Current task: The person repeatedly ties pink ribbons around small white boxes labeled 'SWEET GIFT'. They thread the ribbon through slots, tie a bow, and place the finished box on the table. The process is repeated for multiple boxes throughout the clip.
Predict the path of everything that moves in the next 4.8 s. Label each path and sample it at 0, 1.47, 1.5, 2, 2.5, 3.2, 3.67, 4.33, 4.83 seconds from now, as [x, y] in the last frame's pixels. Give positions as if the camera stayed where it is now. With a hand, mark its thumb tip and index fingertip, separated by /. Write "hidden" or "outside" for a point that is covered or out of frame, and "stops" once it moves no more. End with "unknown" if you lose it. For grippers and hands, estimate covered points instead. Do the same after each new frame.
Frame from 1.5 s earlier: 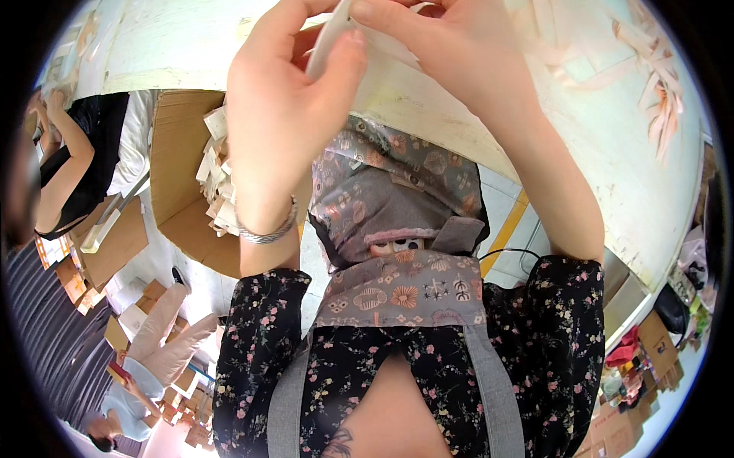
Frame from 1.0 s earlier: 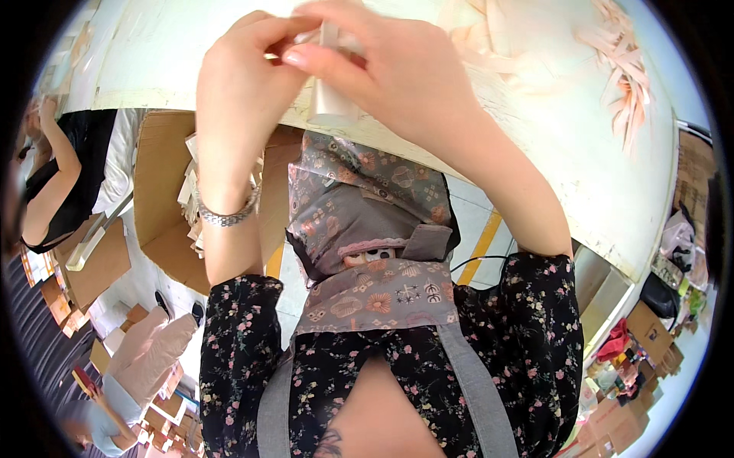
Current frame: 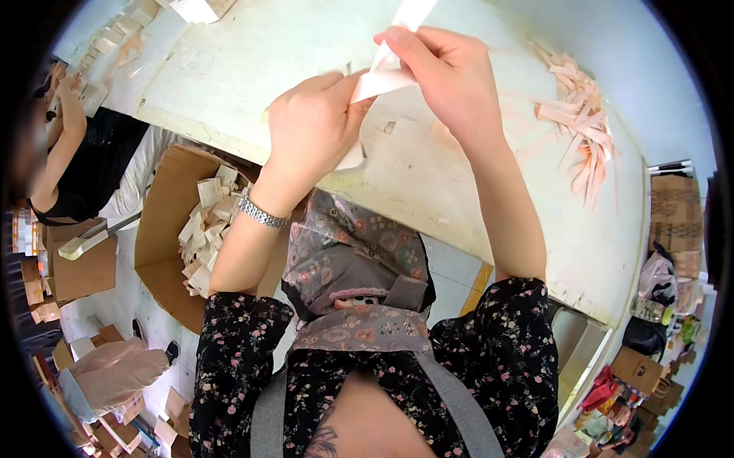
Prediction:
white paper gift box: [352, 135] [347, 135] [347, 135] [358, 163] [351, 168] [354, 160] [348, 159] [332, 162] [361, 163]
pink satin ribbon: [384, 71] [336, 123] [336, 123] [360, 152] [355, 142] [356, 142] [357, 140] [329, 159] [366, 138]
left hand: [364, 96]/[355, 83] [307, 162]/[320, 97] [308, 148]/[311, 84] [321, 162]/[317, 131] [325, 147]/[324, 143] [334, 129]/[329, 126] [321, 118]/[303, 118] [323, 171]/[318, 160] [352, 151]/[353, 142]
right hand: [388, 36]/[393, 69] [403, 63]/[407, 11] [404, 83]/[413, 30] [410, 167]/[406, 146] [388, 160]/[381, 153] [375, 160]/[383, 160] [369, 158]/[376, 161] [351, 145]/[346, 142] [369, 135]/[361, 122]

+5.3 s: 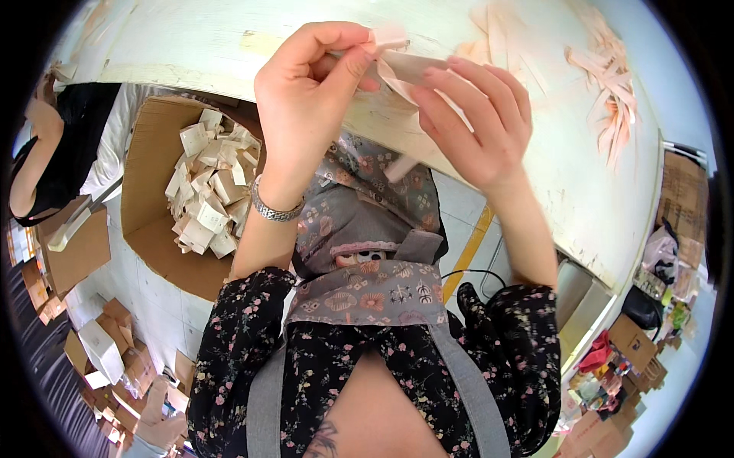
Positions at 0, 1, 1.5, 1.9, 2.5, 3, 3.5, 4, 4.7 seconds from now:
white paper gift box: [404, 80] [413, 59] [379, 69] [381, 78] [389, 75] [391, 72] [377, 68] [383, 61] [269, 99]
pink satin ribbon: [388, 48] [398, 50] [377, 35] [390, 49] [395, 47] [392, 48] [379, 44] [395, 34] [260, 79]
left hand: [366, 46]/[367, 35] [384, 37]/[393, 23] [368, 32]/[383, 8] [368, 58]/[366, 10] [372, 45]/[374, 36] [345, 42]/[338, 34] [322, 38]/[315, 31] [347, 16]/[334, 18] [199, 86]/[193, 90]
right hand: [427, 97]/[425, 86] [400, 79]/[396, 77] [388, 39]/[397, 24] [389, 50]/[395, 38] [411, 46]/[415, 41] [444, 42]/[446, 41] [443, 36]/[447, 40] [449, 35]/[445, 37] [285, 39]/[289, 47]

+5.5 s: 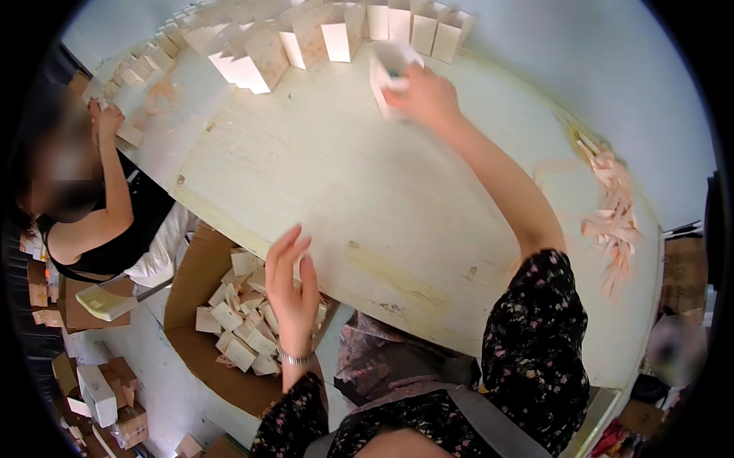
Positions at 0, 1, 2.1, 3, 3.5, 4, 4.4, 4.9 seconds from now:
white paper gift box: [393, 78] [438, 289] [410, 287] [400, 280] [406, 282] [409, 289] [406, 296] [437, 354]
pink satin ribbon: hidden hidden [514, 258] [431, 237] [407, 274] [407, 270] [414, 282] [442, 294]
left hand: [307, 256]/[302, 233] [408, 265]/[403, 254] [390, 292]/[384, 271] [392, 291]/[386, 268] [401, 297]/[398, 271] [398, 280]/[398, 258] [363, 302]/[364, 294] [425, 283]/[424, 234]
right hand: [387, 98]/[409, 78] [473, 265]/[468, 254] [524, 236]/[522, 227] [443, 250]/[439, 241] [416, 285]/[413, 285] [418, 281]/[412, 278] [394, 306]/[393, 274] [469, 295]/[446, 289]

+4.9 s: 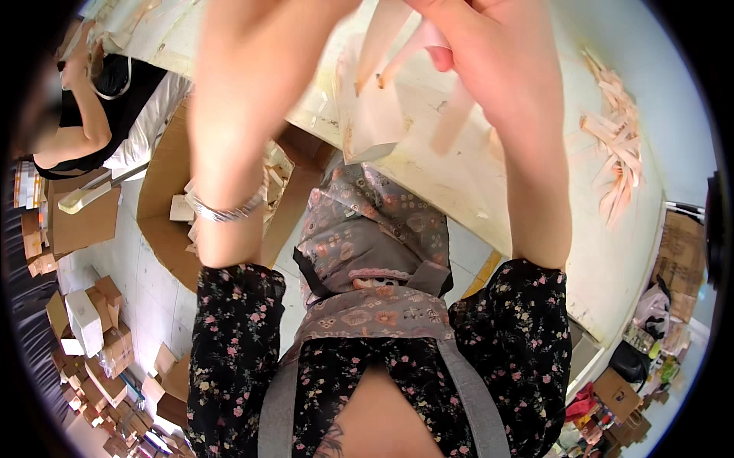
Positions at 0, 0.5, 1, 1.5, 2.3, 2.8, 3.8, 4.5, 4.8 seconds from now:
white paper gift box: [369, 109] [386, 98] [397, 117] [409, 106] [385, 109] [413, 105] [404, 123] [419, 128] [418, 132]
pink satin ribbon: [384, 52] [424, 40] [431, 47] [442, 48] [382, 74] [399, 94] [410, 108] stops
left hand: [346, 1]/outside [406, 95]/[403, 67] [436, 70]/[411, 58] [400, 52]/[418, 69] [380, 84]/[389, 64] [370, 82]/[366, 38] [353, 102]/[363, 85] [385, 111]/[393, 85] [391, 113]/[402, 94]
right hand: outside/[372, 6] outside outside [496, 19]/[470, 25] [411, 56]/[393, 38] [472, 62]/[495, 25] [441, 133]/[442, 111] [441, 128]/[445, 114] [427, 128]/[436, 122]

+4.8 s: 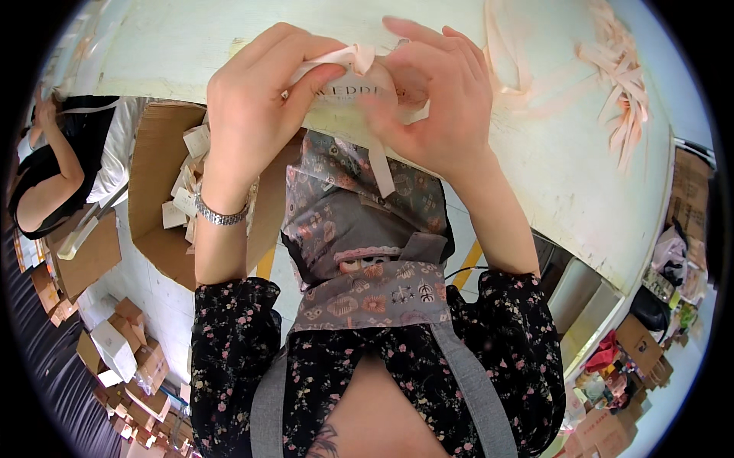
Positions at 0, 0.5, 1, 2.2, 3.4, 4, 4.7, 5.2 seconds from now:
white paper gift box: [358, 85] [357, 79] [356, 76] [368, 85] [401, 82] [410, 36] [375, 67] [379, 71]
pink satin ribbon: [360, 57] [357, 56] [362, 50] [360, 49] [399, 49] [394, 31] [387, 32] [392, 39]
left hand: [328, 69]/[333, 43] [308, 44]/[293, 40] [317, 27]/[302, 30] [343, 81]/[344, 64] [376, 52]/outside [362, 20]/[388, 5] [358, 26]/[365, 10] [366, 39]/[366, 23]
right hand: [377, 76]/[384, 66] [383, 83]/[390, 78] [374, 73]/[392, 76] [369, 42]/[354, 25] [410, 1]/outside [390, 69]/[393, 60] [386, 37]/[389, 20] [383, 40]/[399, 19]

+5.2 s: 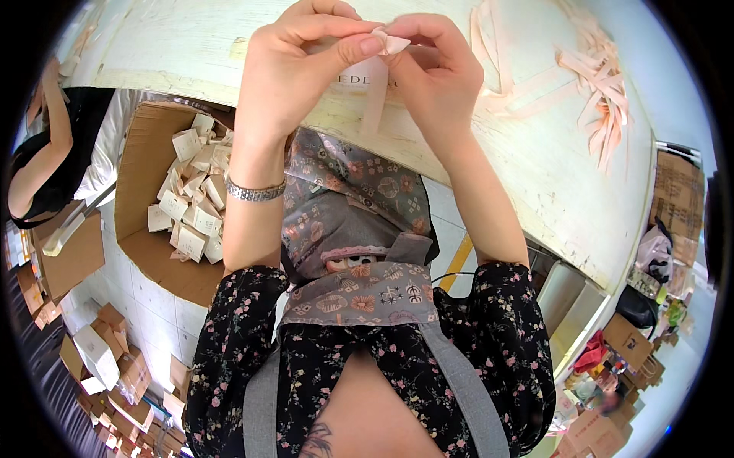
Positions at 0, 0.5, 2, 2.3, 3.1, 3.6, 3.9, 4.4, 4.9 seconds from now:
white paper gift box: [373, 71] [368, 71] [131, 192] hidden hidden hidden hidden hidden hidden
pink satin ribbon: [385, 44] [377, 42] [115, 177] hidden hidden hidden hidden hidden hidden
white paper gift box: hidden hidden hidden hidden outside [339, 36] [363, 73] [395, 67] [385, 29]
left hand: [363, 41]/[364, 27] [341, 38]/[336, 38] [88, 201]/[77, 184] [146, 182]/[137, 167] [257, 44]/[241, 22] [294, 44]/[287, 39] [310, 50]/[316, 41] [336, 77]/[333, 49] [328, 69]/[331, 37]
right hand: [378, 43]/[394, 25] [395, 44]/[400, 40] [180, 33]/[176, 16] unknown

